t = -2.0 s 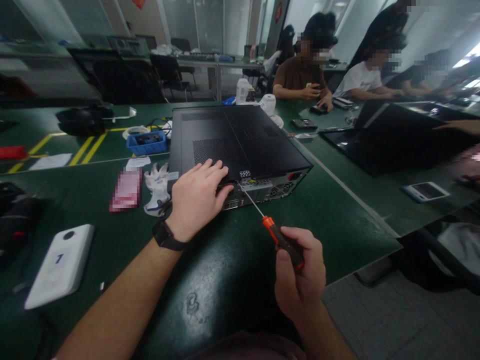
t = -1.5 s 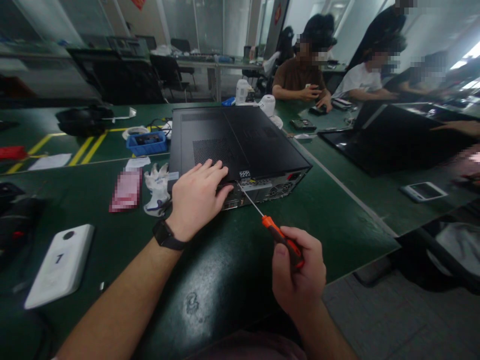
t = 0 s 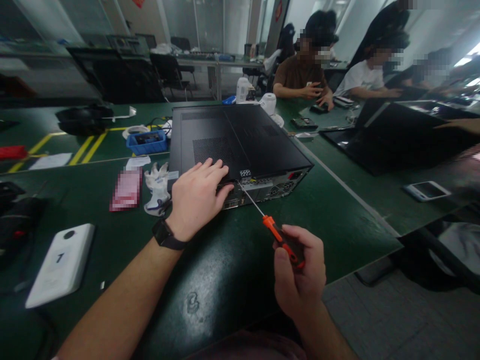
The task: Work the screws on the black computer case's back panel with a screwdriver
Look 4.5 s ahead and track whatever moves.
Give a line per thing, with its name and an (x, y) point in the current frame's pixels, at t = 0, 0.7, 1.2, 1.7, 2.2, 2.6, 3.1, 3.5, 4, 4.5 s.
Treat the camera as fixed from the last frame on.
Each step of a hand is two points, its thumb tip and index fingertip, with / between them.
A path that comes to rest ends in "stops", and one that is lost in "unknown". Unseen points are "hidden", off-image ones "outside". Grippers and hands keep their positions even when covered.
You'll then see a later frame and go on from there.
right hand: (282, 245)/(284, 227) (283, 243)/(281, 228) (285, 241)/(282, 227) (286, 236)/(289, 219) (285, 235)/(284, 221) (279, 241)/(280, 227) (283, 243)/(281, 227) stops

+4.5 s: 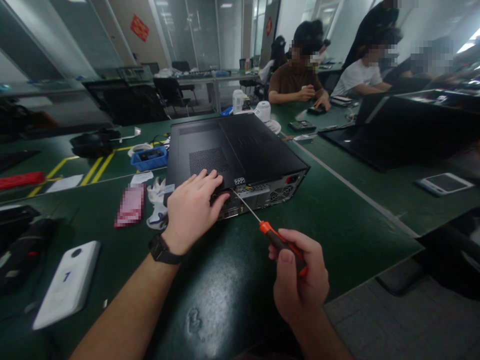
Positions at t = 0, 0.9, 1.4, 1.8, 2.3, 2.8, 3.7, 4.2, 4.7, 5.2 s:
orange and black screwdriver: (267, 230) (267, 231) (267, 229) (267, 229) (266, 229) (264, 230) (260, 233) (259, 233) (253, 238) (253, 240)
left hand: (224, 193)/(223, 180) (224, 193)/(223, 179) (224, 193)/(223, 179) (225, 192)/(223, 179) (225, 193)/(223, 179) (225, 193)/(223, 179) (225, 194)/(223, 178) (240, 214)/(234, 226) (267, 244)/(269, 255) (264, 244)/(262, 253)
right hand: (280, 250)/(280, 233) (279, 246)/(280, 232) (282, 244)/(280, 231) (278, 247)/(278, 232) (278, 245)/(275, 233) (280, 247)/(274, 233) (270, 250)/(268, 233) (268, 251)/(266, 233) (275, 224)/(272, 201) (252, 148)/(268, 144)

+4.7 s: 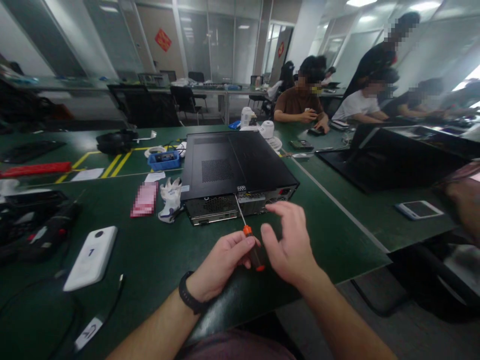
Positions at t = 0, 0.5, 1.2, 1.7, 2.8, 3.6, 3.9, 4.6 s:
left hand: (258, 237)/(259, 248) (256, 237)/(253, 247) (245, 232)/(249, 254) (247, 236)/(253, 250) (249, 247)/(255, 255) (246, 247)/(259, 251) (248, 251)/(252, 258) (247, 247)/(260, 249)
right hand: (265, 223)/(265, 207) (254, 163)/(267, 160) stops

